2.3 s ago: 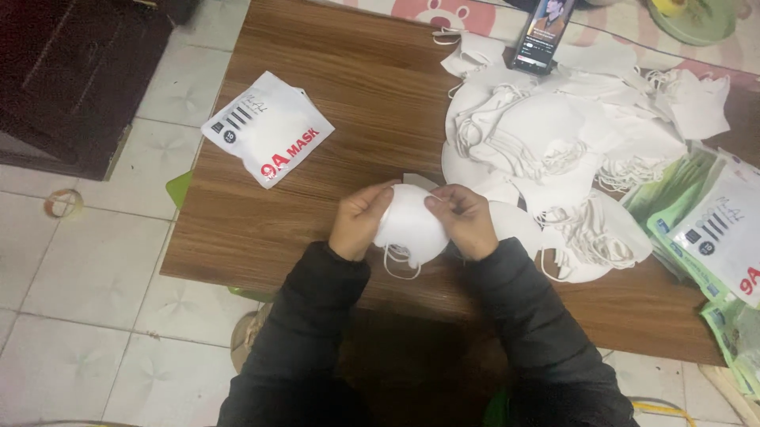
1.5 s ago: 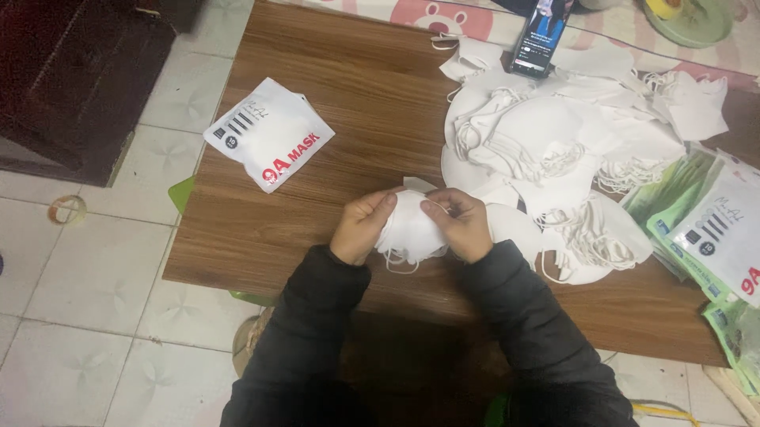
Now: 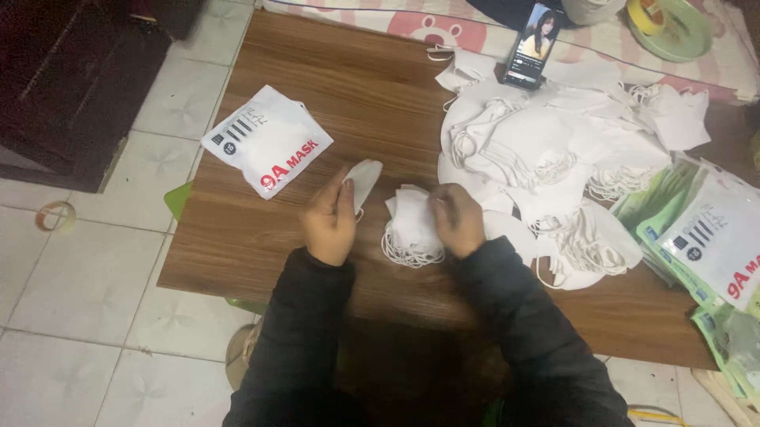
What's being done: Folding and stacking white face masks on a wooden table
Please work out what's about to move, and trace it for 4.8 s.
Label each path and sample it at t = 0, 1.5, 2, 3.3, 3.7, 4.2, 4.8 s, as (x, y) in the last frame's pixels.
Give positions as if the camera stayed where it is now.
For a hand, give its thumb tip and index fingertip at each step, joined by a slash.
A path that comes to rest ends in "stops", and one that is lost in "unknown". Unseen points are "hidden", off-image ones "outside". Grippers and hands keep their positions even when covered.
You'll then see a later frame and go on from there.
stack of white face masks: (362, 183) (409, 228) (362, 190) (389, 208) (408, 239) (411, 241) (356, 189)
white face mask: hidden hidden (409, 220) (418, 238) hidden hidden hidden
left hand: (347, 181)/(347, 167) (399, 206)/(406, 195) (332, 179)/(333, 166) (377, 196)/(382, 187) (394, 206)/(404, 203) (407, 215)/(410, 204) (330, 183)/(327, 170)
right hand: (432, 199)/(433, 196) (415, 212)/(418, 210) (406, 213)/(410, 199) (423, 218)/(423, 212) (413, 220)/(414, 216) (413, 219)/(417, 216) (418, 208)/(423, 200)

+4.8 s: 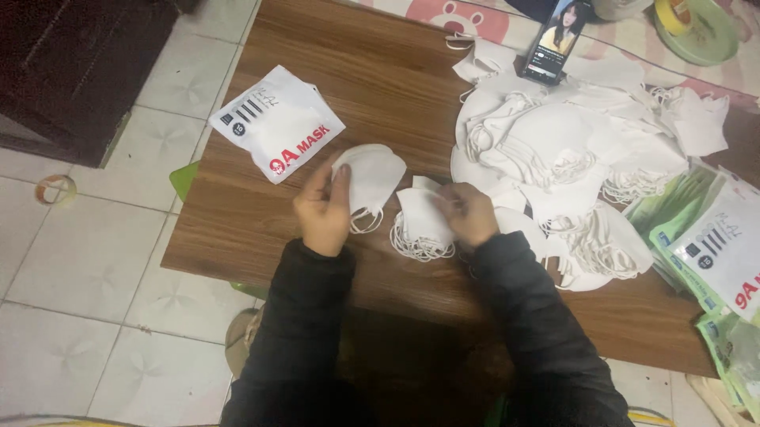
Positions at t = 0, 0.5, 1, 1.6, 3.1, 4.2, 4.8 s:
stack of white face masks: (370, 177) (374, 181) (377, 183) (394, 198) (387, 183) (412, 222) (412, 213)
left hand: (344, 169)/(342, 155) (352, 172)/(348, 157) (355, 172)/(353, 158) (385, 186)/(387, 175) (372, 178)/(369, 160) (399, 194)/(405, 181) (397, 196)/(400, 177)
right hand: (429, 199)/(435, 191) (417, 210)/(424, 184) (423, 204)/(425, 190) (430, 200)/(433, 194) (417, 213)/(426, 183) (417, 209)/(422, 201) (417, 202)/(420, 196)

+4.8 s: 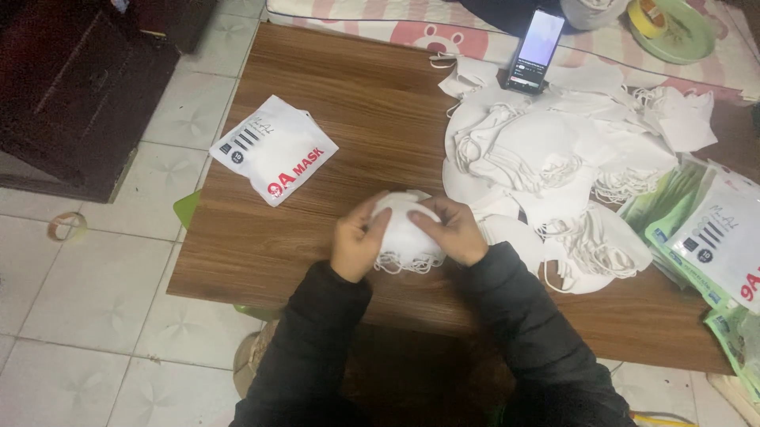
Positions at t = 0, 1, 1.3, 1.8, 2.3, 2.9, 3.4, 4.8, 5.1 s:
stack of white face masks: (404, 228) (379, 206) (370, 202) (370, 207) (395, 230) (375, 206) (354, 196) (393, 224) (386, 213)
left hand: (388, 212)/(389, 194) (358, 202)/(365, 186) (352, 202)/(362, 193) (380, 207)/(373, 197) (379, 206)/(380, 200) (366, 200)/(368, 193) (351, 193)/(351, 185) (372, 202)/(376, 197) (364, 199)/(367, 192)
right hand: (407, 216)/(411, 210) (416, 232)/(428, 203) (426, 211)/(430, 203) (421, 208)/(424, 203) (410, 213)/(413, 210) (421, 223)/(432, 198) (432, 199)/(434, 193) (417, 205)/(415, 206) (422, 226)/(439, 203)

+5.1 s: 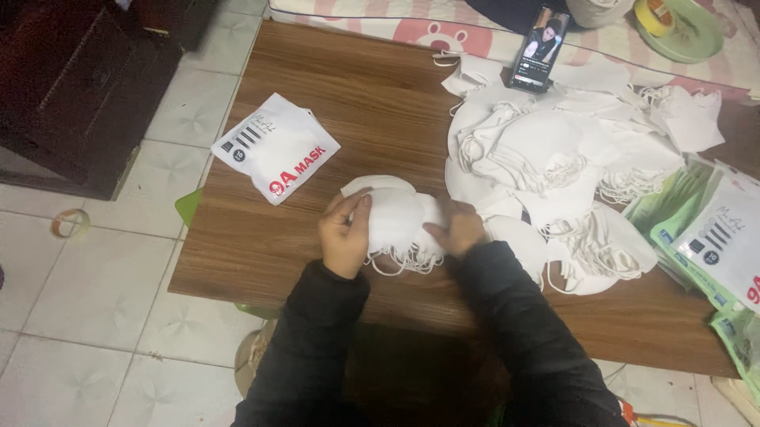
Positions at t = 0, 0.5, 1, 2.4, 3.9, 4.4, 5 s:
stack of white face masks: (389, 212) (376, 208) (373, 208) (382, 210) (403, 238) (382, 213) (382, 211)
left hand: (367, 198)/(370, 191) (357, 194)/(361, 187) (362, 196)/(366, 192) (364, 199)/(365, 191) (389, 210)/(392, 203) (368, 202)/(370, 193) (364, 200)/(365, 192)
right hand: (425, 226)/(443, 202) (430, 212)/(437, 206) (422, 205)/(423, 204) (420, 229)/(433, 204) (408, 219)/(411, 216) (425, 208)/(430, 204) (420, 228)/(430, 202)

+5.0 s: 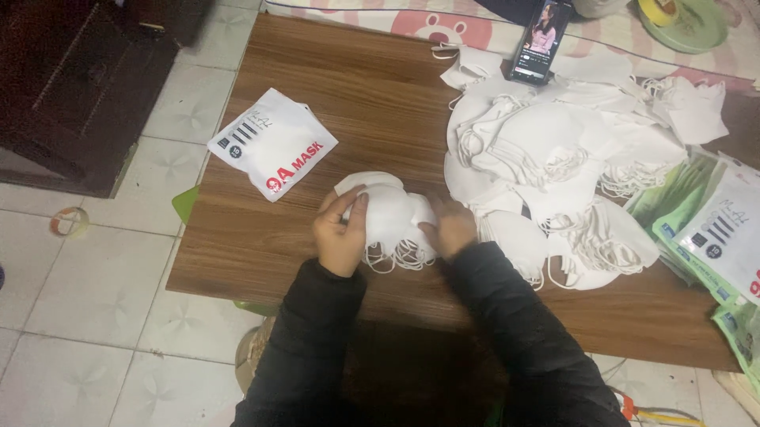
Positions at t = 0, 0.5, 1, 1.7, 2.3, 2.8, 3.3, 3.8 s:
stack of white face masks: (381, 208) (386, 209) (377, 204) (415, 242) (391, 215) (362, 203) (373, 214) (436, 237)
white face mask: (420, 221) (446, 225) (456, 238) hidden hidden hidden hidden hidden
white face mask: hidden hidden hidden hidden hidden (415, 225) (453, 242) (509, 267)
left hand: (363, 196)/(364, 188) (365, 198)/(364, 188) (370, 198)/(368, 188) (402, 218)/(404, 212) (373, 206)/(370, 196) (347, 198)/(341, 189) (363, 204)/(359, 195) (425, 217)/(421, 211)
right hand: (420, 224)/(430, 197) (445, 196)/(444, 191) (457, 211)/(453, 203) (428, 227)/(427, 221) (431, 210)/(432, 206) (414, 236)/(432, 204) (422, 230)/(426, 219) (519, 242)/(521, 229)

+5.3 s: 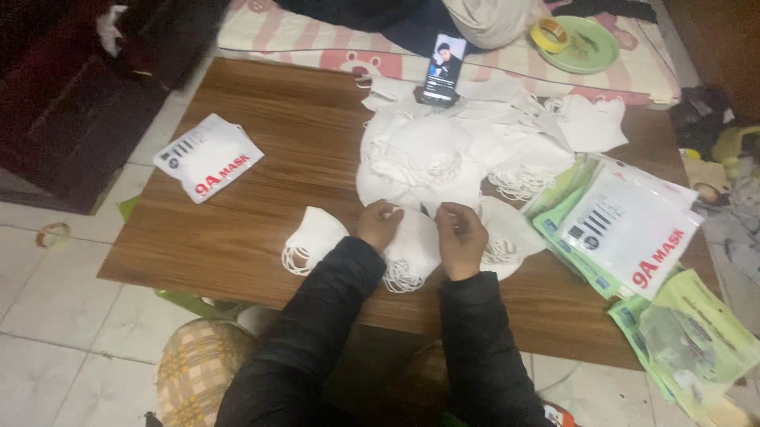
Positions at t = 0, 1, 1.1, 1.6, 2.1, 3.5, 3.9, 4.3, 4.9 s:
stack of white face masks: (406, 231) (289, 179) (294, 180) (299, 180) (292, 175) (327, 229) (322, 231) (321, 233) (331, 218)
left hand: (402, 210)/(398, 208) (259, 169)/(265, 159) (263, 168)/(265, 159) (274, 174)/(274, 163) (269, 172)/(265, 162) (328, 206)/(333, 206) (332, 208)/(336, 209) (331, 207)/(335, 208) (317, 194)/(322, 198)
right hand: (442, 211)/(445, 205) (313, 239)/(334, 218) (309, 241)/(335, 214) (326, 235)/(336, 225) (333, 227)/(338, 230) (335, 204)/(337, 197) (331, 206)/(332, 196) (333, 205)/(333, 201) (357, 198)/(361, 193)

